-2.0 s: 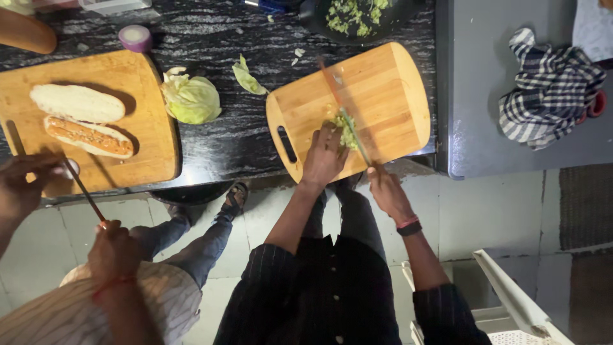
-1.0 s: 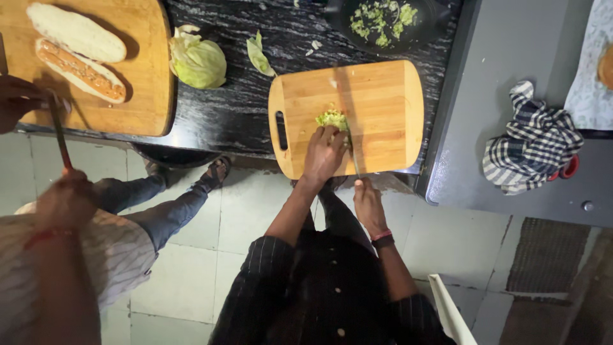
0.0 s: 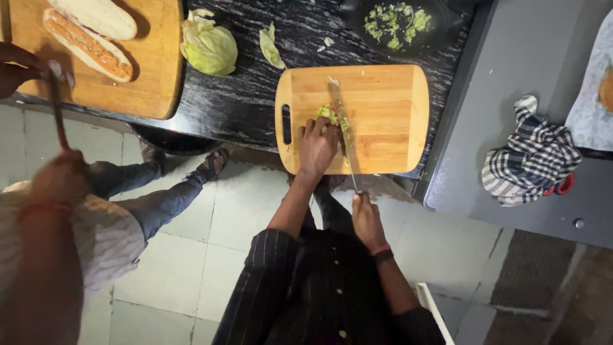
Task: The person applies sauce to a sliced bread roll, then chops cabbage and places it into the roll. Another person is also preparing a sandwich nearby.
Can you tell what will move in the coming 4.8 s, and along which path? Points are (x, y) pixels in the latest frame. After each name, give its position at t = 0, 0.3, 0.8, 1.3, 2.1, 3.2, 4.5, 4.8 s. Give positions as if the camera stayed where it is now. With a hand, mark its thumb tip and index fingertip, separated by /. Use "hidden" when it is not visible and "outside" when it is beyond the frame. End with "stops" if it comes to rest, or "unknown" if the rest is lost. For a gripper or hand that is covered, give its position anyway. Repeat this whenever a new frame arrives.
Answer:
long orange and teal knife: (347, 149) (349, 135) (353, 149) (350, 140) (389, 112) (360, 112) stops
pile of chopped cabbage: (332, 120) (329, 124) (325, 128) (321, 129) (332, 128) (309, 122) (321, 122) (311, 126)
left hand: (333, 134)/(334, 132) (331, 149)/(333, 135) (317, 136)/(304, 104) (304, 136)/(299, 105) (305, 121)/(312, 113) (303, 137)/(276, 110) (325, 139)/(302, 112) (316, 148)/(298, 117)
right hand: (355, 197)/(357, 198) (360, 183)/(353, 197) (349, 190)/(353, 193) (356, 182)/(369, 174) (399, 145)/(416, 139) (330, 139)/(329, 116) (336, 145)/(336, 105) (327, 145)/(320, 101)

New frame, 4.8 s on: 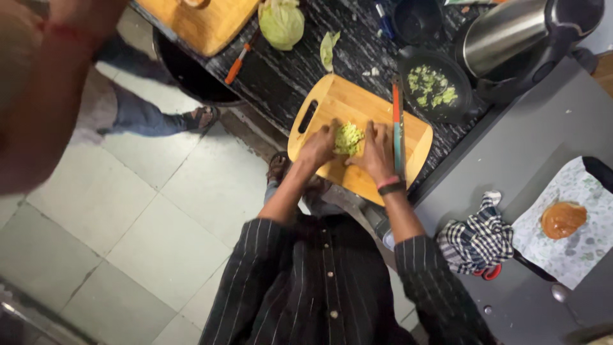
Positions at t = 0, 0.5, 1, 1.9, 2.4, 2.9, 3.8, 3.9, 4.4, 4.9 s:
pile of chopped cabbage: (348, 139) (357, 134) (275, 92) (236, 60) (216, 44) stops
left hand: (337, 158)/(336, 124) (355, 139)/(351, 130) (261, 106)/(261, 82) (213, 73)/(211, 67) (215, 40)/(209, 28) (330, 121)/(338, 109) (348, 172)/(350, 138) (347, 168)/(349, 134) (307, 135)/(306, 112) (209, 84)/(208, 74)
right hand: (351, 162)/(368, 123) (361, 140)/(354, 126) (276, 98)/(263, 79) (210, 45)/(202, 35) (286, 80)/(283, 72) (400, 163)/(399, 145) (377, 144)/(379, 135) (371, 148)/(369, 136) (335, 154)/(334, 144) (241, 76)/(238, 70)

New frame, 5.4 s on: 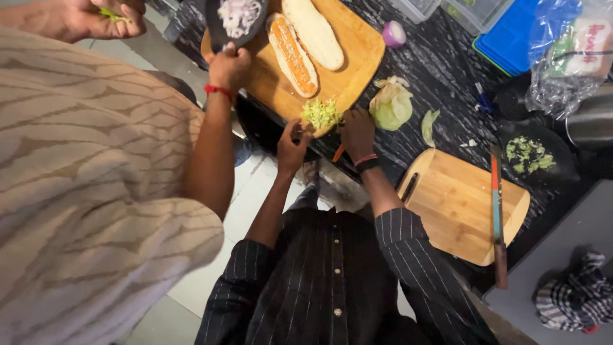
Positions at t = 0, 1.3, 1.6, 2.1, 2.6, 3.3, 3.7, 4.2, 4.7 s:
long orange and teal knife: (498, 217) (498, 217) (498, 217) (498, 217) (498, 217) (498, 217) (498, 217) (488, 234) (465, 220)
loose cabbage leaf: (429, 127) (429, 127) (429, 127) (415, 119) (459, 201) (429, 237) (415, 242) (392, 209) (441, 216)
left hand: (309, 133)/(300, 120) (331, 133)/(327, 121) (367, 156)/(369, 136) (427, 138)/(434, 128) (484, 231)/(489, 231) (454, 248)/(459, 244) (441, 258)/(449, 254) (414, 225)/(415, 221) (458, 233)/(467, 230)
right hand: (339, 129)/(343, 125) (350, 109)/(349, 109) (387, 188)/(378, 150) (487, 271)/(502, 267) (518, 269)/(547, 249) (450, 248)/(451, 242) (436, 261)/(436, 249) (493, 283)/(508, 272) (465, 268)/(465, 265)

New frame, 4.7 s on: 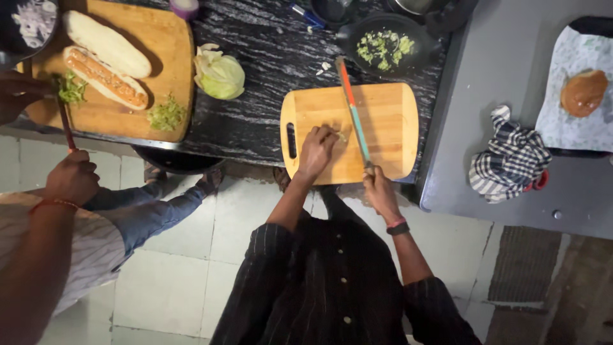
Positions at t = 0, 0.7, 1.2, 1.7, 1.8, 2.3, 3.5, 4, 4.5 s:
long orange and teal knife: (358, 127) (340, 133) (345, 154) (344, 141) (346, 156) (345, 149) (341, 135) (340, 142) (334, 130)
loose cabbage leaf: (338, 136) (344, 134) (336, 128) (339, 123) (339, 125) (338, 125) (337, 129) stops
right hand: (365, 173)/(370, 170) (351, 174)/(355, 172) (348, 192)/(354, 192) (343, 186)/(348, 186) (344, 190)/(349, 188) (340, 186)/(348, 188) (338, 181)/(344, 184) (336, 183)/(341, 182) (332, 174)/(337, 172)

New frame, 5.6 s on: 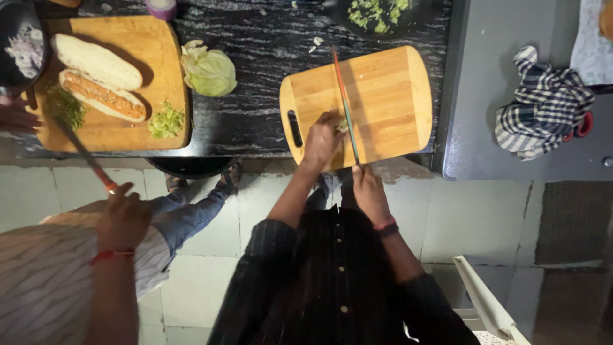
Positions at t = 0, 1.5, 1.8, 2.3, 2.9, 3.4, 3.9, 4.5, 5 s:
long orange and teal knife: (349, 121) (349, 117) (345, 114) (342, 116) (363, 121) (354, 122) (349, 120) (361, 117) (348, 123)
loose cabbage leaf: (342, 126) (344, 121) (346, 116) (345, 115) (347, 114) (347, 113) (345, 110) (348, 115) (342, 116)
right hand: (355, 168)/(359, 170) (357, 167)/(361, 164) (353, 163)/(357, 157) (350, 164)/(352, 163) (368, 171)/(375, 171) (366, 168)/(368, 168) (352, 172)/(360, 168) (367, 165)/(371, 164) (360, 167)/(365, 163)

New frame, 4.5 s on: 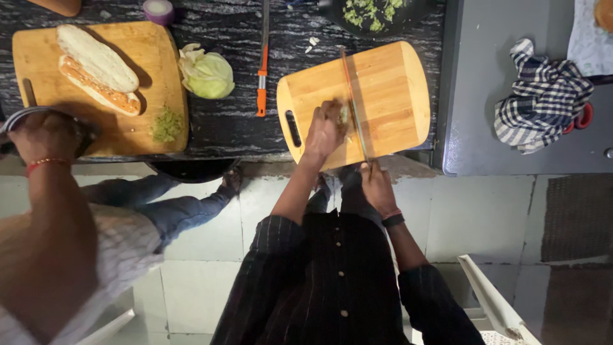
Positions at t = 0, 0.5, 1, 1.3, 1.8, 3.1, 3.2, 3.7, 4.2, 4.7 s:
long orange and teal knife: (356, 118) (344, 124) (344, 119) (345, 120) (351, 130) (412, 93) stops
loose cabbage leaf: (344, 115) (338, 116) (342, 117) (343, 119) (346, 112) (372, 128) (378, 119) (351, 138) (300, 126) (172, 111)
left hand: (340, 124)/(339, 107) (336, 121)/(335, 110) (337, 124)/(339, 122) (340, 123)/(341, 113) (339, 114)/(339, 106) (369, 134)/(356, 103) (375, 141)/(362, 110) (352, 148)/(340, 126) (276, 126)/(285, 120) (162, 168)/(160, 165)
right hand: (363, 165)/(367, 164) (356, 167)/(360, 163) (357, 163)/(361, 155) (356, 163)/(361, 157) (357, 172)/(364, 171) (388, 121)/(379, 103) (391, 112)/(384, 91) (370, 146)/(357, 141) (300, 123)/(297, 119) (172, 106)/(163, 97)

